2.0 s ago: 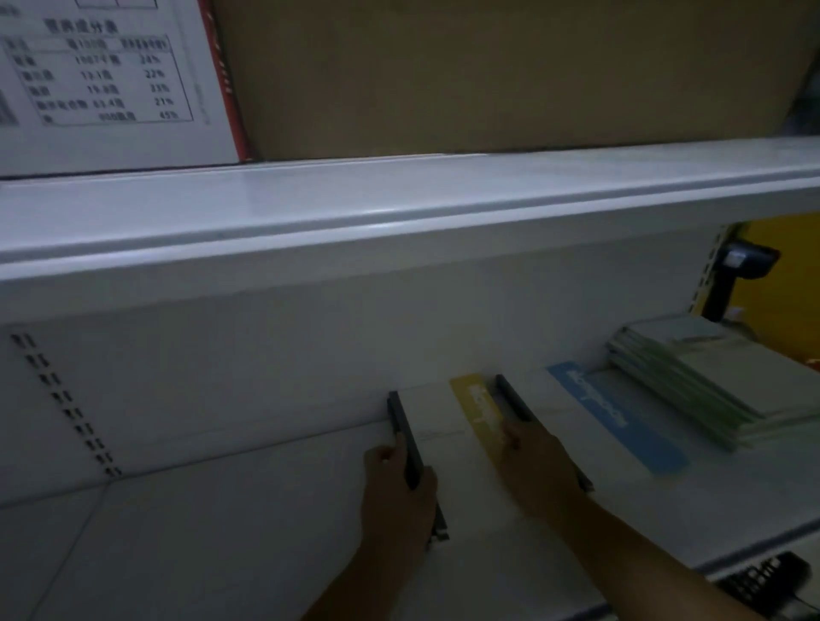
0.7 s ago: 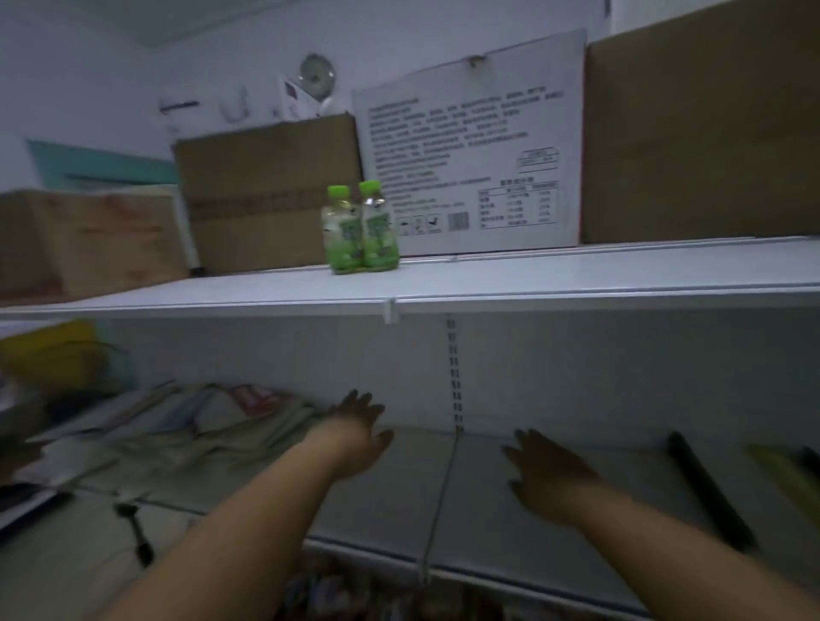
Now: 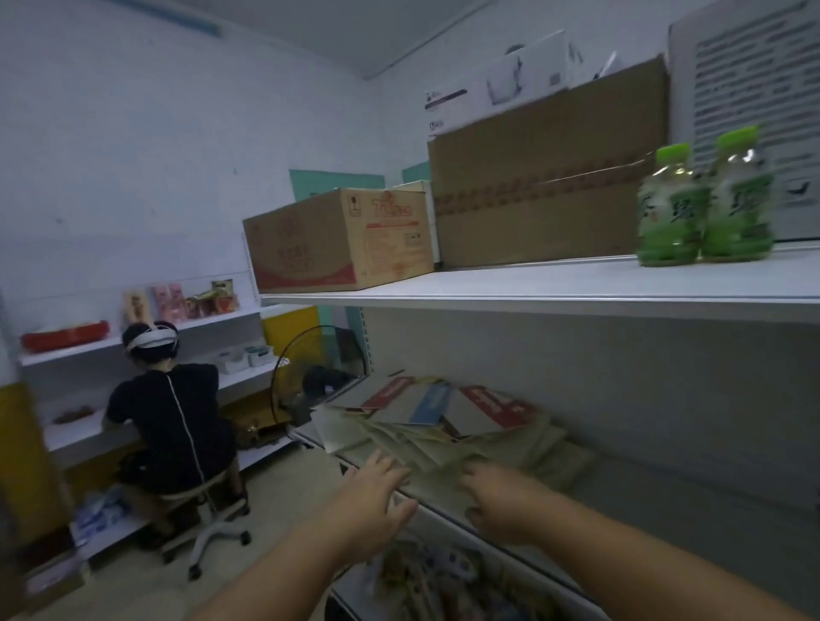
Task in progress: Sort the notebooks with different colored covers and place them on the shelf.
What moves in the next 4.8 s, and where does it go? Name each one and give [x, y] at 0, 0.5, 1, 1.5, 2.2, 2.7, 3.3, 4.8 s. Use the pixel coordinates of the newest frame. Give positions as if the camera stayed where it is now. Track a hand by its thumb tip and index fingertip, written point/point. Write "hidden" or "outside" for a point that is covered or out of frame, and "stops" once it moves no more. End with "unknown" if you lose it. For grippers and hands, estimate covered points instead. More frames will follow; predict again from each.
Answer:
red-striped white notebook: [374, 392] [374, 392] [368, 392] [365, 376] hidden hidden hidden hidden
blue-striped white notebook: [418, 402] [418, 402] [418, 401] [415, 399] [389, 389] [392, 391] hidden hidden
red-striped white notebook: [484, 410] [484, 410] [484, 410] [484, 410] [484, 410] [469, 413] [523, 450] hidden
left hand: [420, 490]/[413, 456] [349, 423]/[353, 418] [350, 392]/[341, 376] [342, 376]/[351, 371] [352, 375]/[360, 365] [357, 371]/[364, 362] [488, 445]/[500, 437] unknown
right hand: [466, 509]/[464, 493] [409, 414]/[410, 400] [375, 420]/[392, 417] [375, 406]/[387, 396] [398, 398]/[408, 381] [455, 387]/[462, 387] [474, 445]/[489, 450] unknown

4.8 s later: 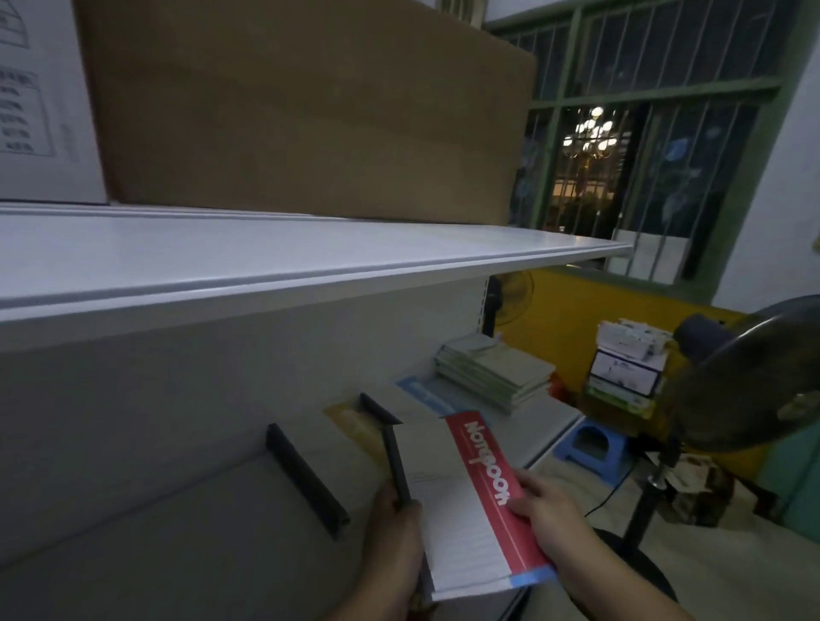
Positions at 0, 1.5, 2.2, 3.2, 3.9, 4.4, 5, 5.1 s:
red-striped white notebook: [464, 502] [431, 409] [454, 410] hidden hidden hidden hidden hidden
left hand: [427, 506]/[434, 477] [465, 441]/[458, 425] [400, 500]/[375, 465] unknown
right hand: [508, 499]/[499, 482] [448, 418]/[439, 400] [428, 414]/[417, 396] unknown

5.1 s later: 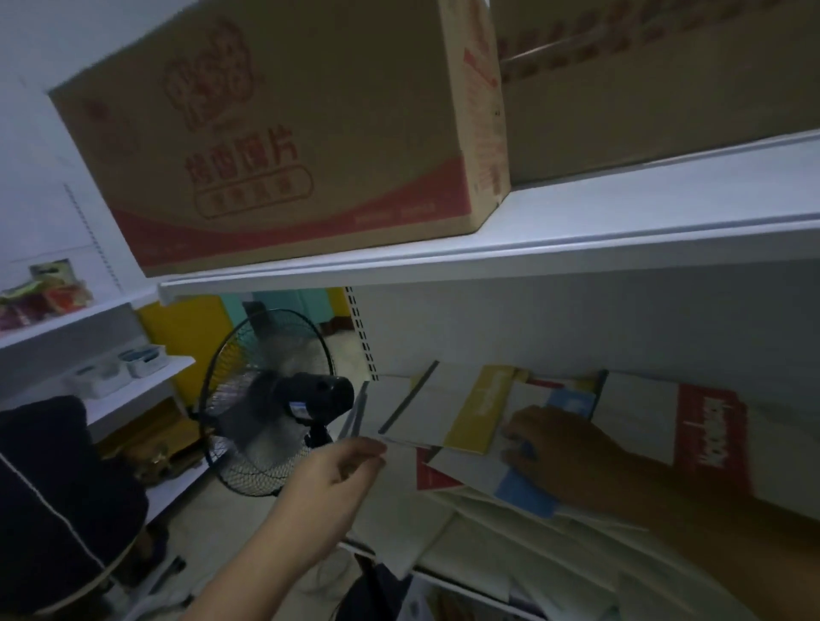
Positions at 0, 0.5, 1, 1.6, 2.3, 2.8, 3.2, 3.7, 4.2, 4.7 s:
yellow-striped white notebook: [454, 405] [455, 405] [390, 413] [453, 386] hidden hidden hidden hidden hidden hidden
blue-striped white notebook: [510, 448] [521, 448] [507, 432] [418, 432] [460, 439] hidden hidden hidden hidden hidden
red-striped white notebook: [673, 429] [673, 429] [673, 429] [673, 429] [670, 447] [454, 431] [506, 436] outside hidden hidden
left hand: [378, 453]/[394, 449] [435, 426]/[416, 397] [344, 425]/[354, 409] [365, 442]/[378, 424] [399, 447]/[407, 422] [406, 432]/[412, 414] [427, 448]/[428, 408] [681, 572]/[728, 604] unknown
right hand: [499, 444]/[506, 436] [500, 451]/[504, 423] [477, 477]/[489, 435] [388, 483]/[400, 450] [600, 425]/[603, 431] [354, 468]/[351, 443] [524, 451]/[510, 422] outside unknown

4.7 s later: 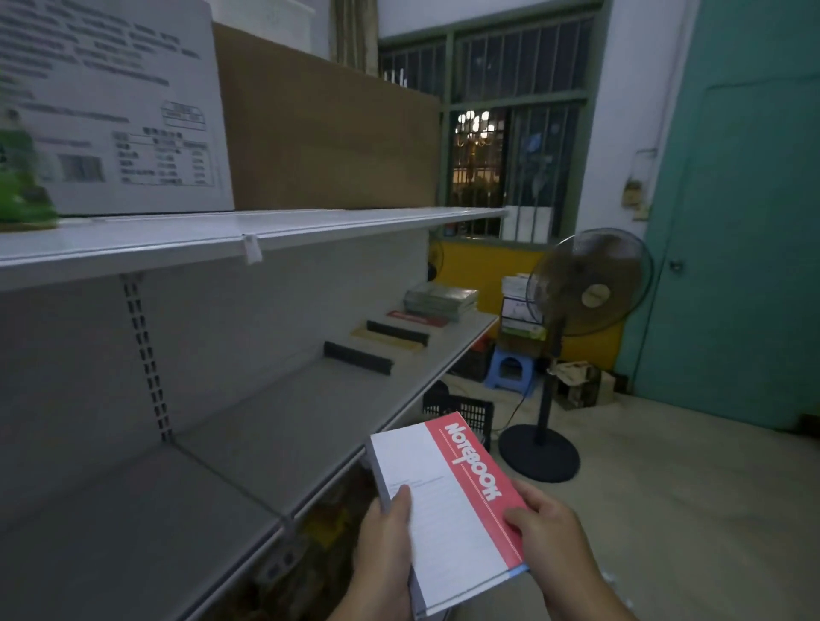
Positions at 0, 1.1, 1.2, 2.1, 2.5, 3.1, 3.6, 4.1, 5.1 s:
red-striped white notebook: [448, 510] [407, 320] [404, 317] [399, 320] [409, 311] stops
left hand: [408, 486]/[414, 492] [386, 340]/[390, 341] [381, 336]/[385, 335] [368, 351]/[356, 354] [347, 383]/[323, 379] outside unknown
right hand: [507, 516]/[486, 485] [421, 324]/[413, 329] [413, 321]/[406, 324] [400, 344]/[397, 348] [388, 337]/[383, 341] outside unknown

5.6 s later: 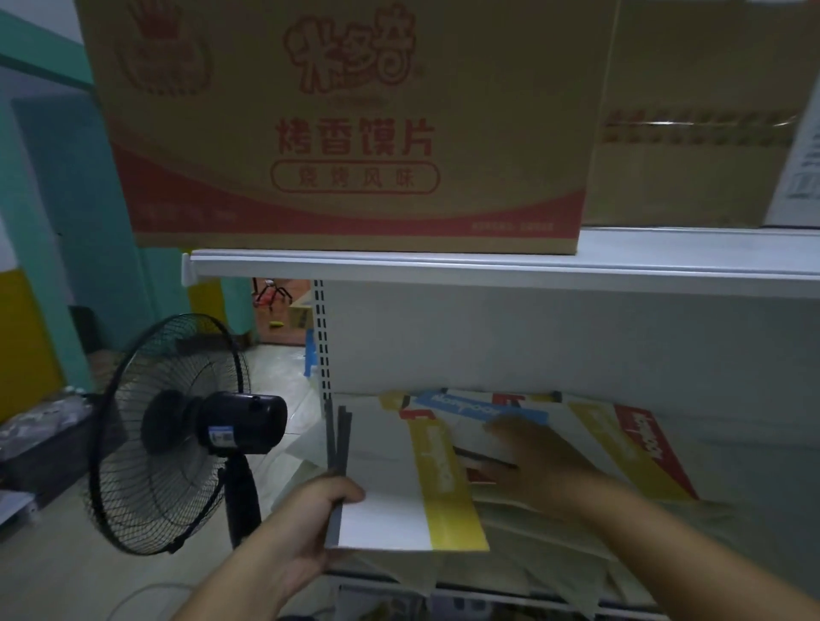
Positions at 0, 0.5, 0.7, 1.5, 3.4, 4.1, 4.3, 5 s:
yellow-striped white notebook: [407, 481] [370, 449] [352, 449] hidden hidden hidden hidden hidden
blue-striped white notebook: [480, 423] [478, 427] [465, 431] [609, 487] outside outside outside outside
left hand: [364, 506]/[377, 492] [332, 466]/[341, 443] [318, 470]/[325, 444] [671, 529]/[673, 529] outside outside outside outside
right hand: [476, 456]/[477, 446] [485, 469]/[477, 439] [488, 455]/[482, 449] outside outside outside outside outside

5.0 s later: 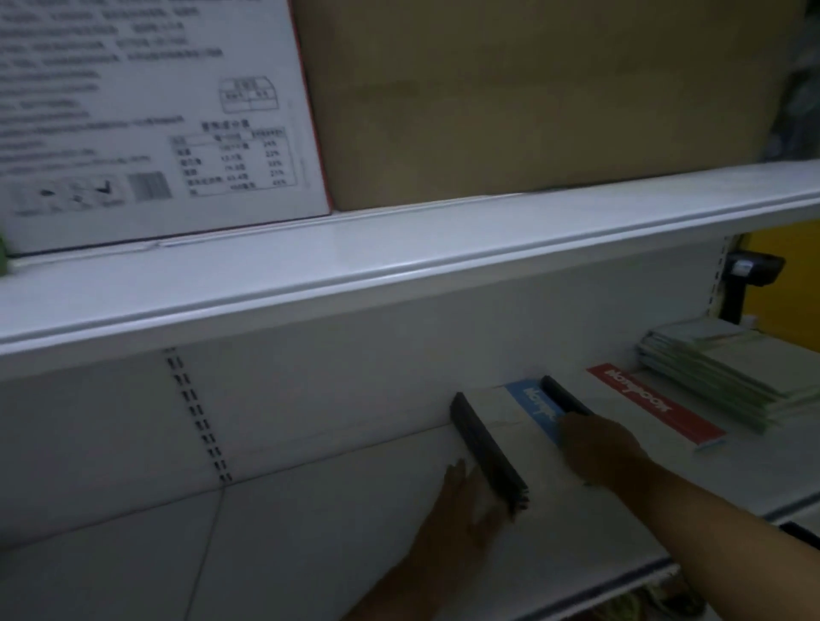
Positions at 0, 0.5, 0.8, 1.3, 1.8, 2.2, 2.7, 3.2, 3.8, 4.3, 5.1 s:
left hand: [519, 502]/[473, 451] outside unknown
right hand: [569, 436]/[564, 431] outside outside outside outside outside outside outside unknown

